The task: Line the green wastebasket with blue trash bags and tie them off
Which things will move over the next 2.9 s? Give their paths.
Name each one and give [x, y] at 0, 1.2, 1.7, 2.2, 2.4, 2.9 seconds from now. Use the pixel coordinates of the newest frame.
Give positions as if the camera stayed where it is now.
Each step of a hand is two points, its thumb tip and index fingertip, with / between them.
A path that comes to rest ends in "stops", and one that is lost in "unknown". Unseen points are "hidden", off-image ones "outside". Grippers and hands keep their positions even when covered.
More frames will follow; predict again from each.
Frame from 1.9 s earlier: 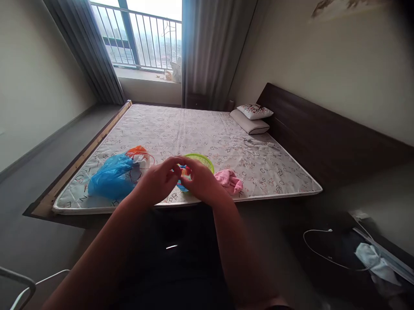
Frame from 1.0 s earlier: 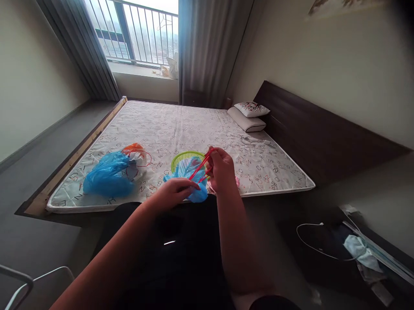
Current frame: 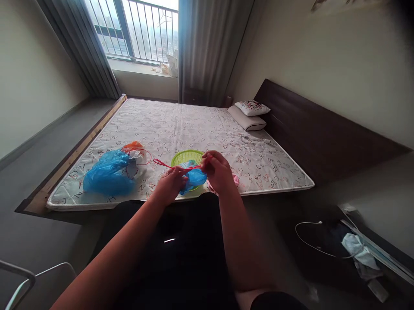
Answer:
blue trash bag with red drawstring: [193, 177] [185, 180] [191, 179] [190, 180] [188, 179] [188, 176]
left hand: [181, 166]/[181, 170] [177, 171]/[179, 176] [180, 178]/[186, 176] [182, 178]/[188, 177] [180, 175]/[184, 178] [168, 171]/[168, 177]
right hand: [206, 156]/[204, 158] [195, 175]/[191, 168] [184, 169]/[182, 172] unknown

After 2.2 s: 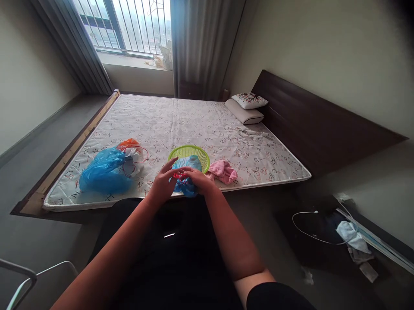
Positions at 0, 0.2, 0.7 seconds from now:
left hand: [178, 174]/[184, 173] [176, 171]/[181, 173] [164, 168]/[164, 173]

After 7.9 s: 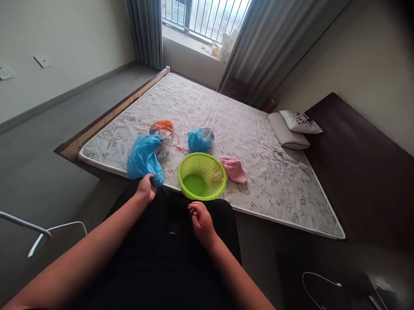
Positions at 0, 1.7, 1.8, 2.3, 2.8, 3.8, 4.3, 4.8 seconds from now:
empty blue trash bag with red drawstring: [145, 159] [180, 192] [188, 177] [209, 191] [190, 194] [190, 196] [191, 206] [176, 193]
right hand: [194, 213]/[189, 207] [228, 183]/[237, 171] [240, 176]/[260, 161] [217, 184]/[220, 174] [257, 194]/[254, 179] [246, 194]/[243, 184] [196, 189]/[190, 161] [229, 169]/[224, 168]

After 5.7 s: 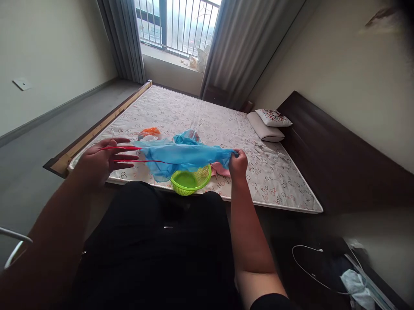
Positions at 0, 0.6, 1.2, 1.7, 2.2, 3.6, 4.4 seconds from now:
empty blue trash bag with red drawstring: [181, 157] [183, 170] [187, 186] [190, 183] [183, 181] [180, 201] [178, 192]
left hand: [127, 144]/[131, 142] [184, 182]/[188, 165] [171, 175]/[161, 162] [154, 164]/[153, 165] unknown
right hand: [231, 154]/[230, 151] [192, 165]/[184, 164] [219, 174]/[216, 166] [229, 176]/[224, 177] [230, 179]/[231, 173] [193, 176]/[185, 165] [214, 175]/[210, 168]

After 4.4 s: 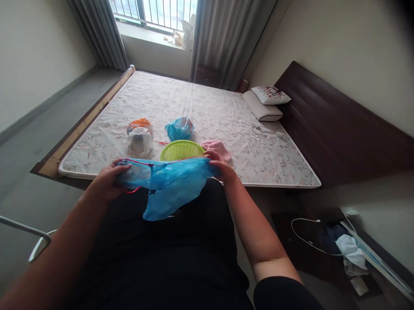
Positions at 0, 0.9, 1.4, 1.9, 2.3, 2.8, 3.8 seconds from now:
empty blue trash bag with red drawstring: [171, 183] [181, 188] [211, 199] [178, 186] [177, 192] [185, 189] [177, 178]
left hand: [134, 170]/[129, 163] [182, 184]/[184, 181] unknown
right hand: [207, 161]/[204, 155] [192, 172]/[189, 167] [164, 200]/[162, 191] [201, 175]/[204, 171] [189, 184]/[190, 171] [209, 171]/[210, 163] [213, 165]/[217, 155]

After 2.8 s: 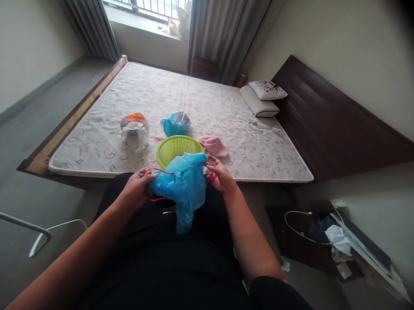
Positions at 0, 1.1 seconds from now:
empty blue trash bag with red drawstring: [182, 184] [174, 174]
left hand: [160, 176]/[149, 176] [131, 161]/[117, 165]
right hand: [207, 166]/[207, 159] [210, 160]/[215, 150]

